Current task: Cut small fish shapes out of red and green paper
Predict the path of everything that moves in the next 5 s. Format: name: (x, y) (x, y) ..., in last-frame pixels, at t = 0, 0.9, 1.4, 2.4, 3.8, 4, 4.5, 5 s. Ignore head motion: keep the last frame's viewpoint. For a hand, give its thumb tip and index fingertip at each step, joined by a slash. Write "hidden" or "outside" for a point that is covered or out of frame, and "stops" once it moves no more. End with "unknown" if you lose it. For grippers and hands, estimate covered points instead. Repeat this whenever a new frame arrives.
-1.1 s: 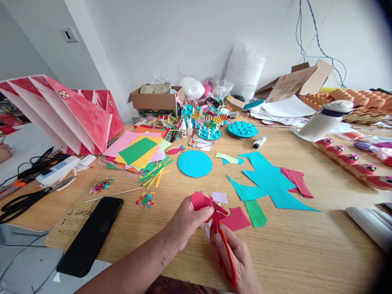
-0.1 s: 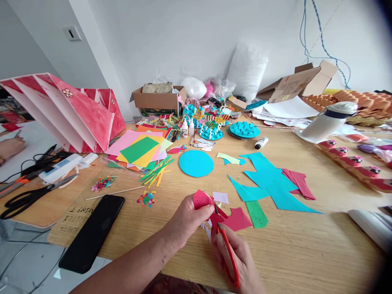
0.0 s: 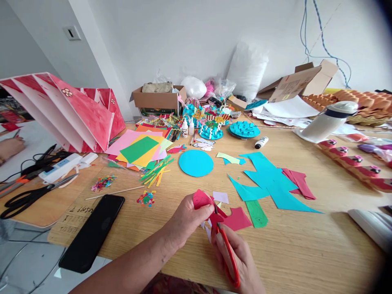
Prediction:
red-handled scissors: (225, 244) (224, 245) (224, 246) (224, 246) (207, 242) stops
red paper fish cutout: (205, 202) (203, 201) (203, 201) (204, 201) (191, 199) stops
left hand: (215, 208)/(213, 214) (213, 204)/(208, 212) (214, 204)/(212, 211) (214, 206)/(216, 208) (199, 205)/(201, 208) stops
right hand: (216, 232)/(218, 251) (214, 235)/(221, 256) (215, 236)/(221, 255) (214, 234)/(219, 254) (196, 232)/(199, 247) (196, 230)/(200, 247) (196, 230)/(200, 247) (197, 231)/(206, 249)

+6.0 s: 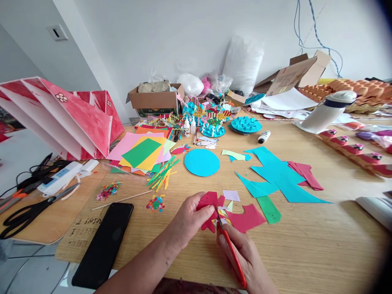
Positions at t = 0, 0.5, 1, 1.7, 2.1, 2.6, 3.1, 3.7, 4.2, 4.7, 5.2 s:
red paper fish cutout: (209, 205) (211, 205) (213, 214) (213, 217) (213, 219) (213, 222) (212, 222) (212, 224) stops
left hand: (220, 207)/(220, 208) (219, 206)/(220, 208) (219, 208)/(222, 211) (218, 208)/(222, 210) (217, 209)/(217, 215) (218, 210)/(215, 218) stops
right hand: (217, 234)/(223, 250) (219, 233)/(228, 252) (220, 234)/(224, 252) (221, 237)/(228, 257) (219, 238)/(226, 257) (220, 238)/(229, 258) stops

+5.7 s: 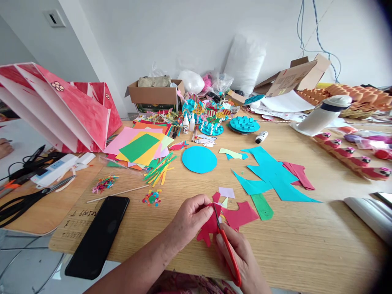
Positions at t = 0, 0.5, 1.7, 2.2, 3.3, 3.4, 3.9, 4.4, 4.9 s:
red-handled scissors: (225, 243) (226, 245) (230, 248) (232, 250) (231, 254) (232, 254) (234, 252) (240, 235) (234, 185)
red paper fish cutout: (209, 224) (206, 227) (202, 227) (201, 228) (199, 224) (199, 223) (197, 217) (205, 199) (211, 190)
left hand: (214, 209)/(211, 217) (215, 211)/(208, 218) (216, 216)/(212, 221) (216, 219)/(210, 223) (214, 225)/(205, 222) (215, 225)/(206, 220) (210, 218)/(204, 216) (212, 185)/(206, 187) (213, 176)/(208, 181)

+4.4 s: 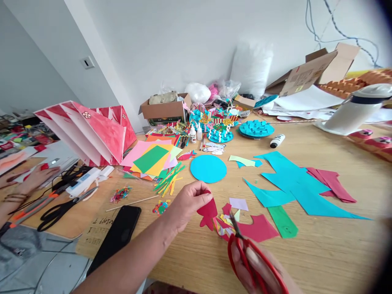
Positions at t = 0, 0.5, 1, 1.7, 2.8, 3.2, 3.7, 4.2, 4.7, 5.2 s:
red-handled scissors: (248, 253) (238, 196) (242, 179) (232, 189) (234, 188) (239, 186) (244, 183) (243, 184) (252, 181) (243, 184)
red paper fish cutout: (208, 211) (214, 202) (218, 181) (211, 191) (213, 190) (216, 184) (217, 190) (218, 188) (221, 180) (206, 184)
left hand: (215, 196)/(209, 198) (216, 187)/(211, 192) (200, 168)/(208, 176) (209, 177)/(205, 186) (211, 178)/(206, 189) (212, 178)/(214, 185) (222, 190)/(216, 195) (220, 185)/(215, 191) (221, 187)/(221, 185) (216, 184)/(214, 192)
right hand: (245, 243)/(239, 262) (218, 199)/(226, 196) (223, 180)/(230, 178) (216, 189)/(224, 190) (217, 188)/(224, 187) (221, 185)/(226, 184) (226, 184)/(231, 181) (226, 185)/(232, 182) (234, 179)/(241, 178) (226, 183)/(232, 181)

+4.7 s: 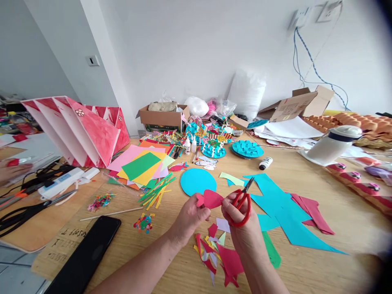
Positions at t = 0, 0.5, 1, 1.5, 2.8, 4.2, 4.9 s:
red-handled scissors: (240, 204) (232, 207) (229, 210) (222, 212) (224, 213) (233, 240) (228, 277)
red paper fish cutout: (210, 199) (194, 202) (197, 203) (200, 210) (203, 212) (200, 225) (199, 252)
left hand: (209, 207)/(210, 205) (204, 203)/(201, 211) (205, 204)/(205, 211) (208, 214)/(208, 216) (196, 194)/(197, 204) (202, 211)/(197, 219) (199, 232)/(195, 242)
right hand: (223, 200)/(229, 200) (215, 204)/(221, 202) (212, 206)/(217, 204) (209, 214)/(214, 213) (207, 211)/(214, 206) (218, 227)/(222, 240) (215, 266)/(219, 279)

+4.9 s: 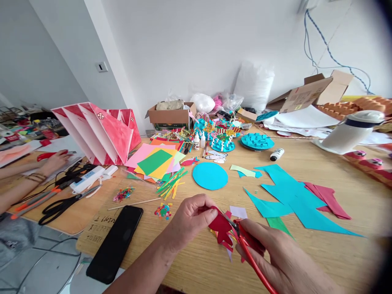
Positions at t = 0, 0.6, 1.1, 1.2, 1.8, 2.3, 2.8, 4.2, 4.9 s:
red paper fish cutout: (220, 226) (221, 227) (220, 228) (220, 228) (220, 229) (219, 228) (218, 229) (223, 236) (223, 238)
left hand: (219, 211)/(216, 219) (216, 212)/(216, 220) (217, 212)/(215, 220) (216, 212)/(215, 221) (216, 213)/(214, 221) (215, 214)/(213, 221) (215, 215)/(215, 224) (221, 221)/(220, 229) (220, 222)/(220, 230)
right hand: (235, 239)/(239, 250) (235, 239)/(242, 252) (236, 239)/(242, 254) (236, 240)/(244, 257) (237, 243)/(243, 260) (236, 242)/(244, 259) (239, 243)/(245, 258) (238, 243)/(244, 255) (240, 247)/(248, 262)

